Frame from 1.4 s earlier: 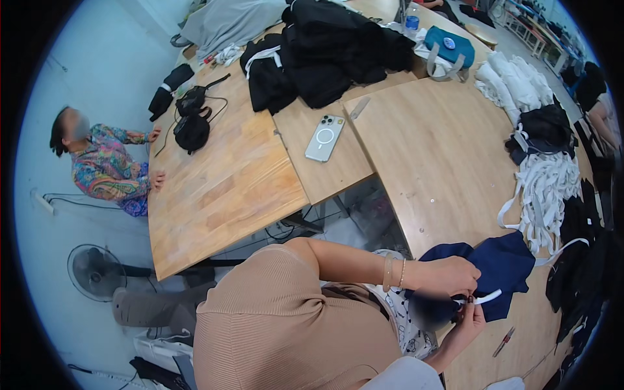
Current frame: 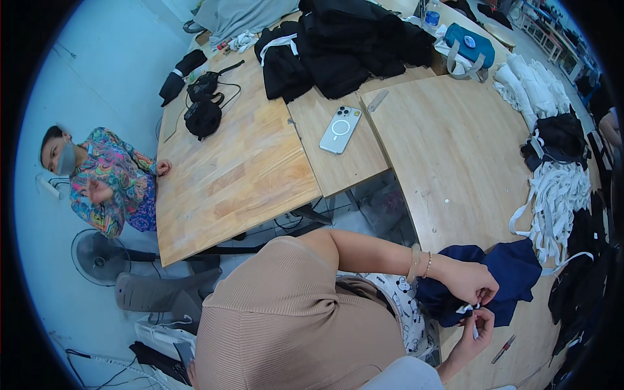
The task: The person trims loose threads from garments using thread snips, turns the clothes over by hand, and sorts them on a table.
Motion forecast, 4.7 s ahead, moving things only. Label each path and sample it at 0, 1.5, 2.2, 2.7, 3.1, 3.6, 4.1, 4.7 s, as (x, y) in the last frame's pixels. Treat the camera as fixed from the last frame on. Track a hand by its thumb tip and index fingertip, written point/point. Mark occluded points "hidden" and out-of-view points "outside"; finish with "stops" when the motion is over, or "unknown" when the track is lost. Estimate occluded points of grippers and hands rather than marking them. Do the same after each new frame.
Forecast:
navy garment with white tie: (487, 278) (510, 299) (528, 310) (517, 340) hidden hidden (561, 194) (561, 194)
black shorts with grey bow tie: hidden (587, 297) (587, 297) (587, 297) (587, 297) (587, 297) (587, 297) (586, 284)
left hand: (476, 303)/(481, 301) (474, 293)/(474, 288) (468, 316)/(464, 317) (479, 338)/(511, 317) (595, 198)/(602, 193) (577, 99)/(583, 95) (507, 153)/(510, 136) (507, 160)/(506, 143)
right hand: (471, 314)/(475, 313) (492, 318)/(489, 319) (521, 319)/(509, 326) (567, 339)/(556, 335) (516, 298)/(516, 298) (495, 295)/(500, 296) (503, 296)/(506, 297) (593, 265)/(596, 272)

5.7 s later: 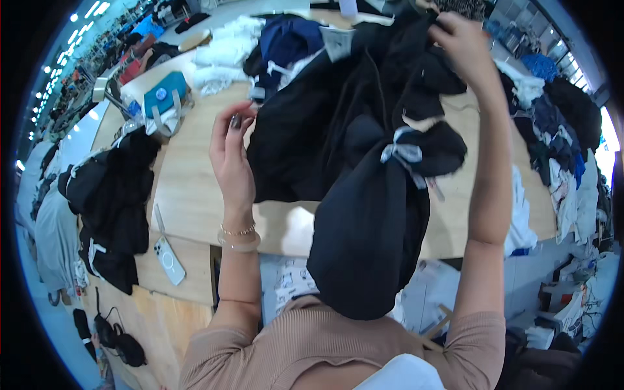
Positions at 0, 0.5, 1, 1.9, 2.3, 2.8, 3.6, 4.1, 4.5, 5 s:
black shorts with grey bow tie: (361, 156) (337, 200) (328, 205) (325, 200) (329, 200) (328, 197) (335, 202) stops
left hand: (230, 123)/(245, 103) (314, 202)/(317, 194) (359, 191)/(355, 177) (335, 185)/(345, 172) (352, 196)/(348, 180) (357, 196)/(350, 189) (352, 197)/(348, 176) (363, 205)/(365, 198) (359, 199)/(366, 198) (361, 214)/(358, 206)
right hand: (427, 29)/(431, 27) (407, 194)/(402, 185) (396, 190)/(390, 180) (367, 210)/(370, 201) (372, 204)/(373, 197) (372, 200)/(378, 191) (387, 192)/(377, 191) (376, 216)/(376, 198) (384, 215)/(376, 185) (378, 214)/(378, 184)

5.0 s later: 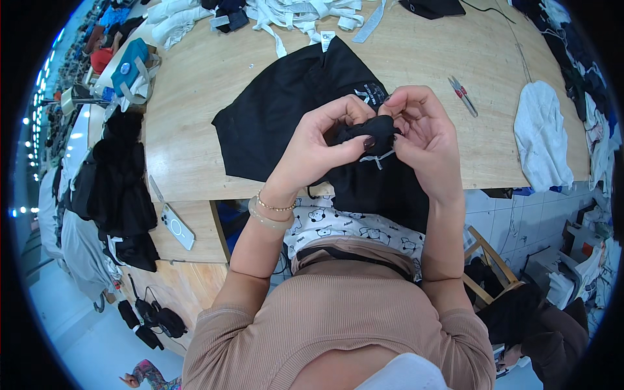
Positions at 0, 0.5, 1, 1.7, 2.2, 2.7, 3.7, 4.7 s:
black shorts with grey bow tie: (327, 127) (320, 125) (314, 131) (350, 139) (517, 28) hidden outside hidden
left hand: (368, 144)/(364, 132) (361, 133)/(353, 128) (359, 126)/(368, 117) (355, 96)/(358, 90) outside unknown
right hand: (393, 141)/(389, 99) (392, 133)/(394, 115) (380, 138)/(394, 140) (369, 66)/(375, 56) (392, 9)/(402, 9) (461, 13)/(458, 13) (474, 36)/(473, 39) (476, 36)/(475, 38)

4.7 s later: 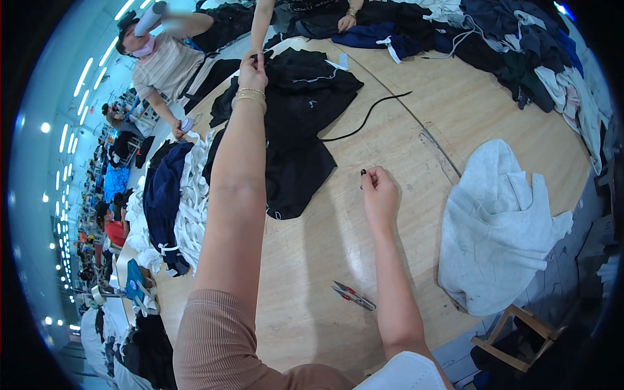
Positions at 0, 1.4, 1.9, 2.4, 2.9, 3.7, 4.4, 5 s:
black shorts with thin grey tie: (307, 78) (305, 83) (153, 96) (181, 215) (243, 324) stops
left hand: (251, 56)/(253, 55) (339, 93)/(341, 86) (91, 143)/(87, 135) unknown
right hand: (367, 174)/(368, 177) (366, 174)/(368, 178) (367, 172)/(369, 173) (399, 318)/(395, 313) (387, 387)/(384, 387) outside (399, 387)/outside outside

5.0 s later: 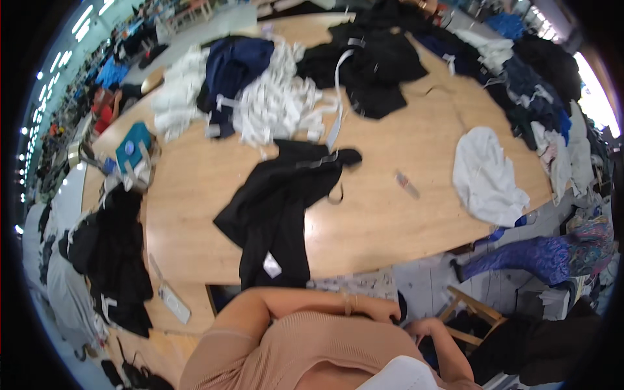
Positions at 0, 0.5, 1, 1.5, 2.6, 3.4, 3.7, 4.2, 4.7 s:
black shorts with thin grey tie: (278, 205) (278, 205) (291, 211) (296, 232) (302, 235) (299, 225) (307, 235) (310, 236) (312, 237)
left hand: (391, 329)/(392, 322) (350, 243)/(356, 229) (333, 150)/(335, 155) (309, 212)/(318, 201) (331, 220)/(336, 200) (331, 214)/(331, 204) (336, 220)/(333, 211) (348, 231)/(342, 216) (335, 221)/(339, 220)
right hand: (399, 333)/(396, 334) (434, 262)/(434, 266) (372, 246)/(371, 244) (353, 225)/(357, 206) (339, 230)/(345, 202) (345, 228)/(347, 220) (360, 233)/(357, 224) (362, 216)/(362, 206) (364, 209)/(360, 210)

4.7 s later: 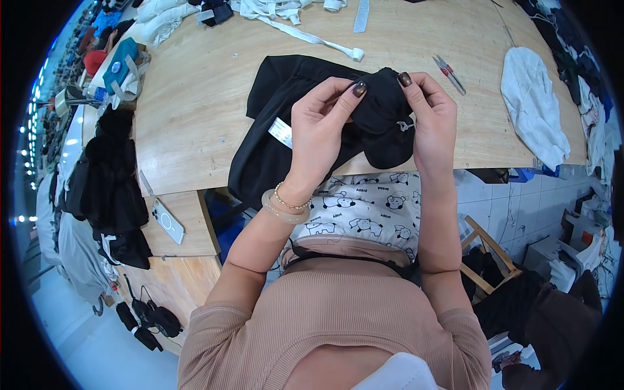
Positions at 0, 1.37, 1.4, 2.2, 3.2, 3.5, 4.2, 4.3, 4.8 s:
black shorts with thin grey tie: (327, 122) (368, 31) (367, 34) (384, 40) (390, 51) (395, 67) (389, 78) stops
left hand: (360, 90)/(365, 92) (330, 44)/(327, 29) (336, 46)/(329, 28) (370, 71)/(371, 50) (360, 79)/(357, 68) (367, 57)/(373, 62) (360, 62)/(370, 73) (357, 59)/(367, 70) (367, 64)/(372, 71)
right hand: (402, 80)/(395, 82) (380, 13)/(371, 12) (379, 18)/(372, 17) (397, 52)/(392, 53) (381, 82)/(381, 64) (397, 59)/(393, 45) (405, 71)/(397, 62) (404, 71)/(397, 59) (402, 72)/(403, 64)

